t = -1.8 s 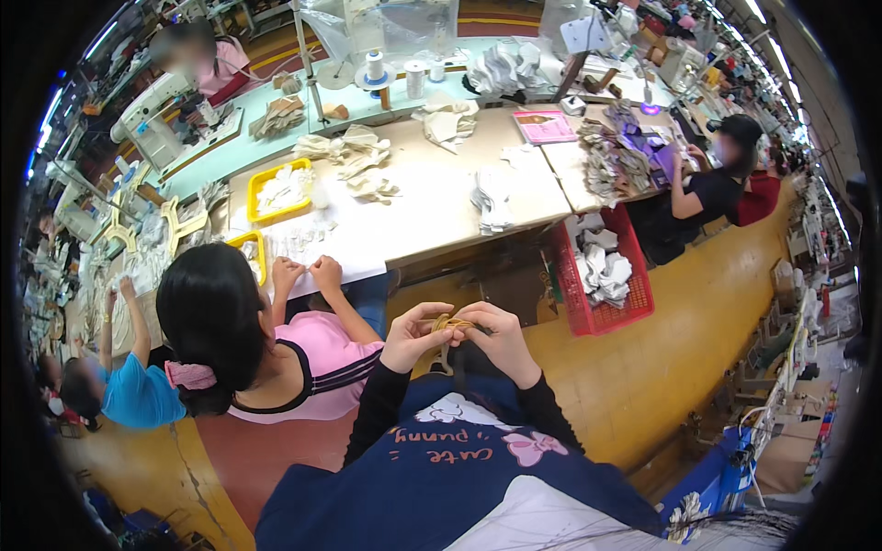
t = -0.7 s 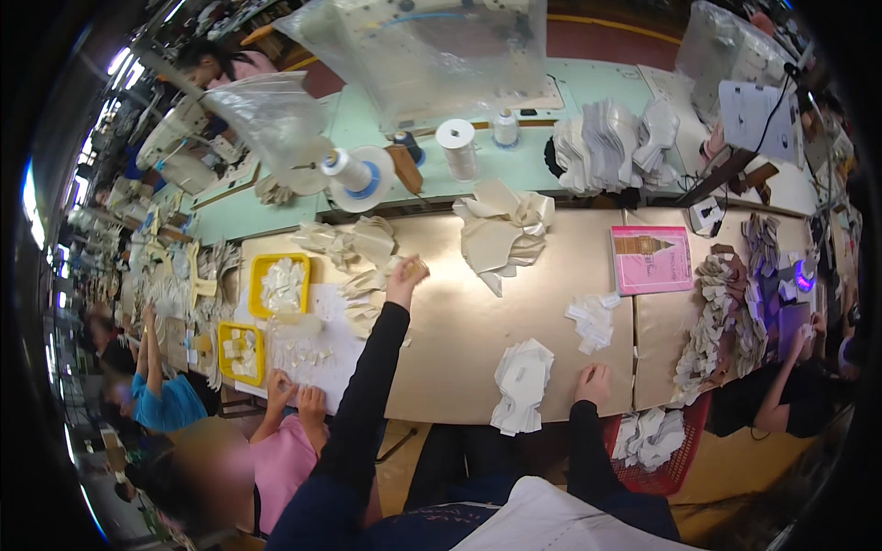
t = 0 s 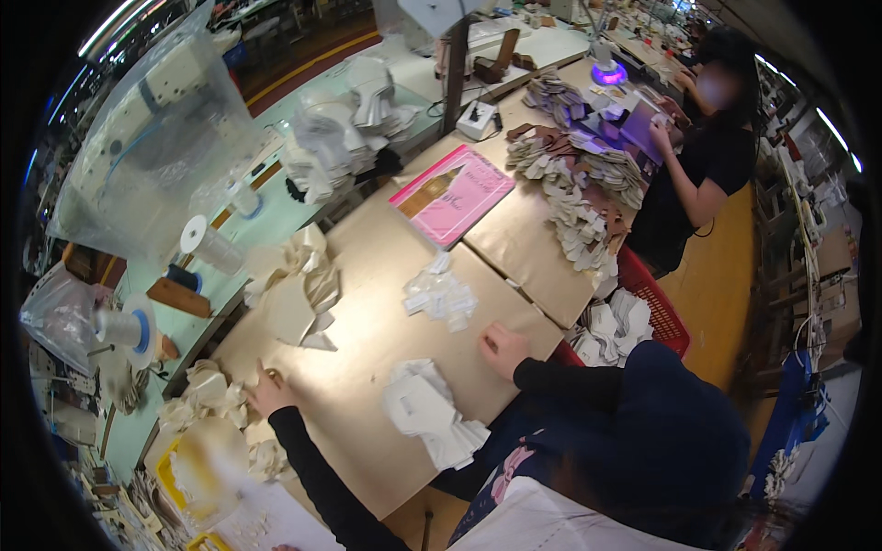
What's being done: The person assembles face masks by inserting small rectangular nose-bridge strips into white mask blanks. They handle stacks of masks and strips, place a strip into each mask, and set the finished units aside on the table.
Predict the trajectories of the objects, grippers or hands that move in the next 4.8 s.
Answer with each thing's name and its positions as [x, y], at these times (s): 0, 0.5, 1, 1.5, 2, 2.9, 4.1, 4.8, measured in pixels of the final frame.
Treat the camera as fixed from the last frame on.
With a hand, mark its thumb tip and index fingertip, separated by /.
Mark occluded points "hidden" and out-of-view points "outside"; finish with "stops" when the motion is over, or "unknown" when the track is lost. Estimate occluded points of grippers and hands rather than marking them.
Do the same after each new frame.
banded stack of white mask blanks: [431, 412] [431, 412] [422, 414] [441, 405] [430, 429] [463, 454] [357, 444] [233, 353]
left hand: [275, 377]/[255, 356] [326, 455]/[302, 458] [390, 398]/[368, 412] [434, 376]/[386, 393] [404, 416]/[405, 392] [456, 400]/[448, 379] [335, 428]/[313, 420] [209, 336]/[216, 331]
right hand: [482, 341]/[484, 340] [473, 357]/[472, 356] [469, 351]/[465, 358] [470, 341]/[456, 343] [491, 372]/[460, 320] [505, 421]/[454, 432] [448, 378]/[434, 370] [456, 378]/[453, 377]

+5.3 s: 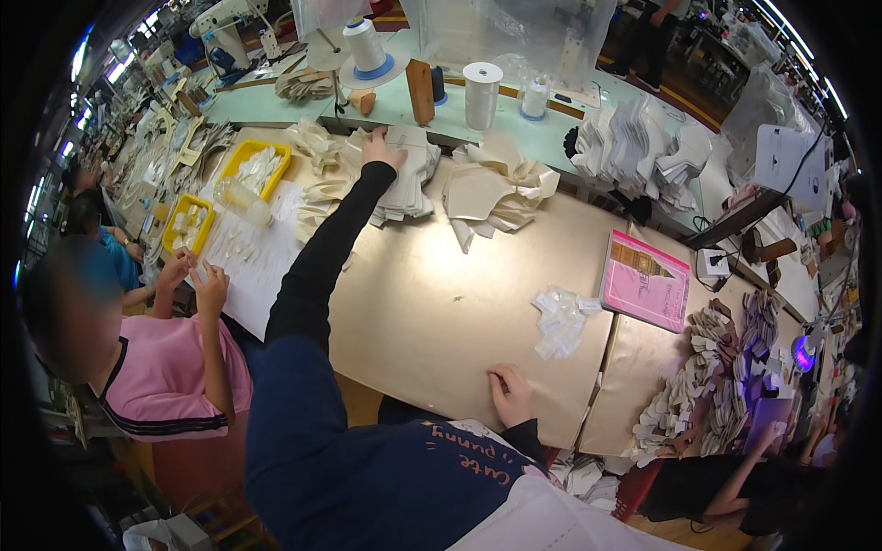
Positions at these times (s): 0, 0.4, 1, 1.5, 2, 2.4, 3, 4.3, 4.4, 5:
bunch of yellow rubber bands: [404, 216] [407, 220] [411, 225] [400, 271] [406, 266] [410, 262] [528, 160] hidden hidden hidden
left hand: [406, 149]/[386, 134] [409, 226]/[399, 223] [408, 225]/[403, 225] [394, 270]/[390, 268] [418, 261]/[414, 253] [414, 226]/[385, 209] [427, 328]/[427, 322] [474, 391]/[487, 375] [472, 390]/[485, 374] [466, 386]/[478, 371]
right hand: [494, 375]/[493, 371] [494, 374]/[493, 370] [493, 372]/[492, 369] [491, 370]/[490, 364] [408, 232]/[401, 237] [415, 233]/[408, 238] [539, 142]/[533, 145] [545, 483]/[544, 481] [543, 482]/[544, 483] [565, 489]/[562, 507]

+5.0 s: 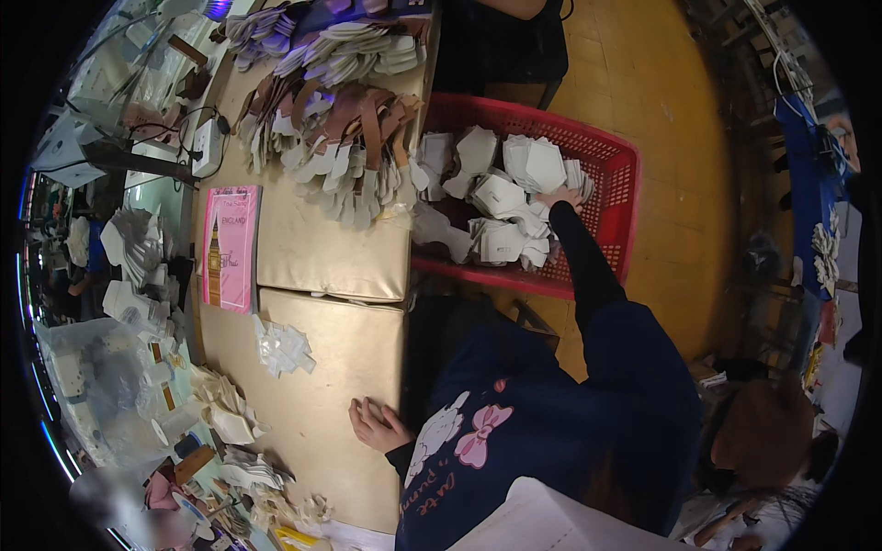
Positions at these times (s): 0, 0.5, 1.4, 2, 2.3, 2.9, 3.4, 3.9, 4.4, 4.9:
stack of white mask blanks: [535, 164] [536, 166] [321, 349] [314, 485] [326, 493] [357, 496] [359, 489] [358, 467] [348, 470] [341, 454]
single rubber band: hidden hidden hidden [315, 459] [310, 489] [393, 496] [372, 475] [358, 495] hidden hidden
left hand: [381, 407]/[363, 399] [383, 408]/[365, 399] [344, 367]/[340, 315] [338, 474]/[323, 440] [342, 502]/[326, 468] [376, 488]/[362, 477] [390, 464]/[373, 453] [382, 472]/[366, 451] [368, 492]/[352, 463] [372, 476]/[346, 446]
right hand: [534, 197]/[562, 190] [542, 177]/[545, 171] [422, 359]/[390, 317] [369, 426]/[356, 404] [380, 438]/[379, 427] [413, 431]/[408, 439] [390, 441]/[378, 436] [366, 442]/[361, 445] [463, 411]/[464, 414] [314, 276]/[294, 261]

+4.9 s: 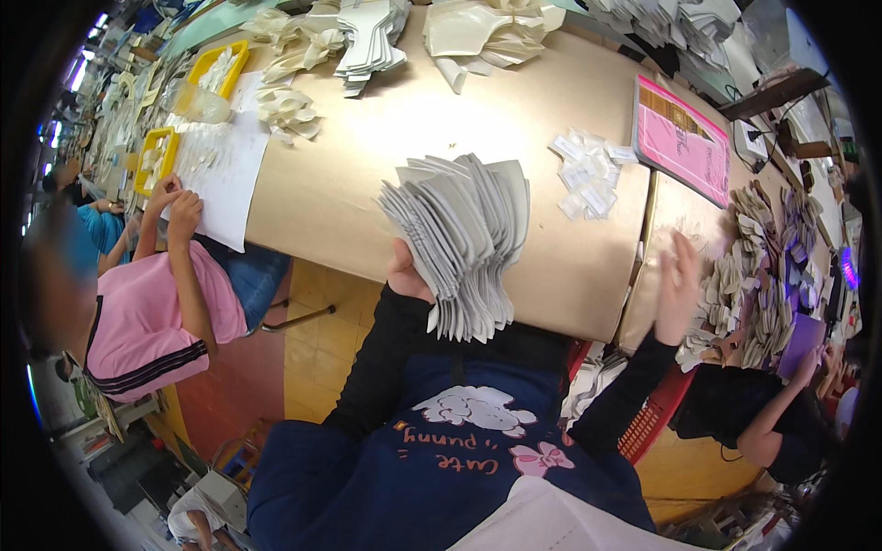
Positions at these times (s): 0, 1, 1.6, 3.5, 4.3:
stack of white mask blanks: [462, 237] [449, 251] [514, 213] [489, 273] [496, 275]
smaller stack of white mask blanks: hidden hidden [435, 258] [346, 150] [346, 150]
left hand: [378, 242]/[429, 211] [392, 258]/[438, 226] [381, 246]/[423, 213] [442, 224]/[479, 222] [441, 233]/[483, 223]
right hand: [661, 256]/[674, 234] [456, 264]/[510, 200] [509, 246]/[591, 217] [510, 285]/[528, 242] [508, 282]/[540, 234]

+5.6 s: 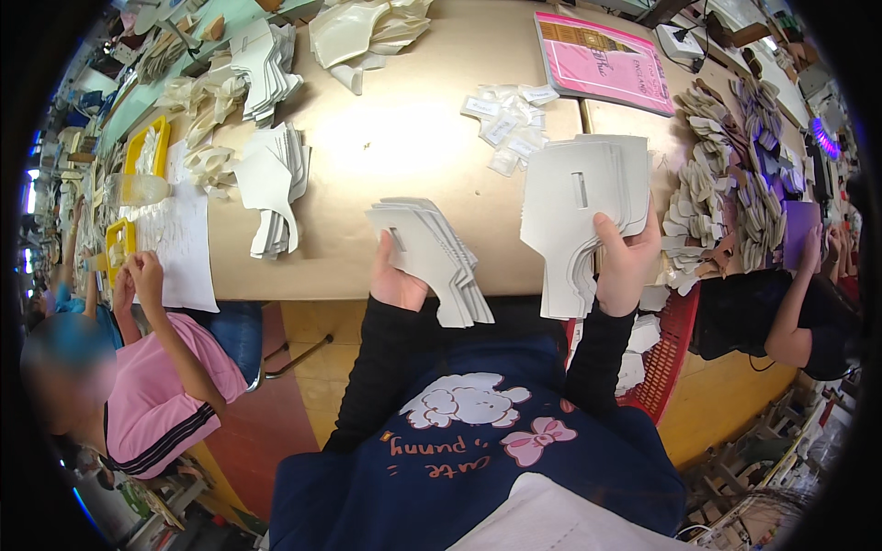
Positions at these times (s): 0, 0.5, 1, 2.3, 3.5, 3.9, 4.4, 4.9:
stack of white mask blanks: [430, 255] [420, 247] [388, 249] [356, 177] [381, 142] [381, 151] [383, 140] [376, 142]
left hand: [382, 233]/[407, 213] [384, 223]/[398, 206] [360, 233]/[366, 215] [371, 226]/[318, 194] [379, 194]/[352, 136] [360, 194]/[348, 142] [345, 170]/[353, 129] [491, 221]/[499, 193]
right hand: [597, 213]/[619, 181] [534, 238]/[518, 196] [526, 225]/[538, 187] [381, 168]/[393, 132] [446, 228]/[439, 211] [440, 245]/[430, 231] [503, 209]/[500, 194] [532, 171]/[542, 162]

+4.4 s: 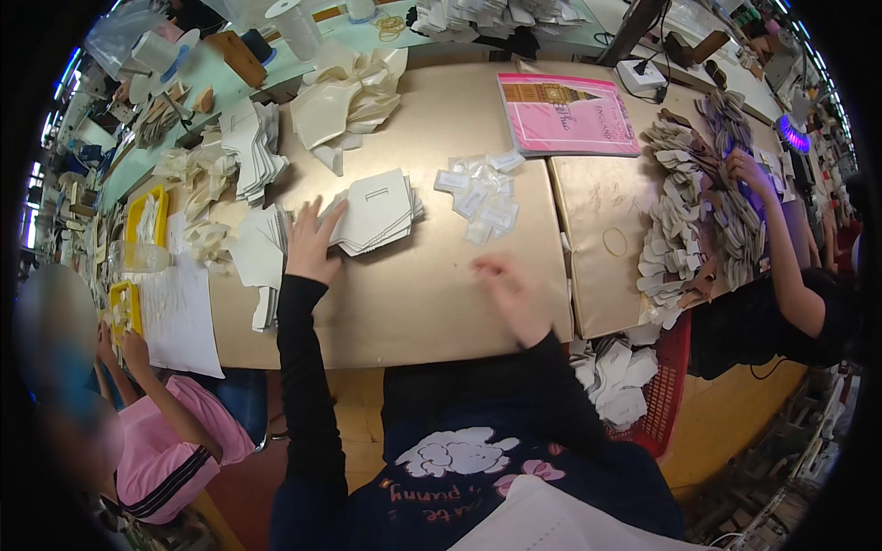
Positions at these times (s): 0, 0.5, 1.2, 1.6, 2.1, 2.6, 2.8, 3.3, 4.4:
small white rectangular strip: hidden [486, 230] [451, 223] [458, 226] [475, 251] [455, 275] stops
small white rectangular strip: hidden hidden [500, 224] [508, 197] [508, 197] [508, 197] [509, 197] [507, 190] [473, 225]
left hand: [333, 247]/[338, 208] [472, 287]/[476, 261] [454, 226]/[443, 204] [453, 229]/[446, 217] [473, 254]/[470, 247] [450, 274]/[441, 263] [454, 275]/[441, 250] [491, 206]/[480, 174] [475, 240]/[476, 234]
right hand: [481, 275]/[478, 261] [507, 234]/[516, 225] [523, 227]/[527, 220] [519, 220]/[528, 197] [484, 255]/[490, 255] [516, 213]/[529, 202] [513, 214]/[528, 199] [521, 209]/[524, 209] [486, 245]/[494, 227]

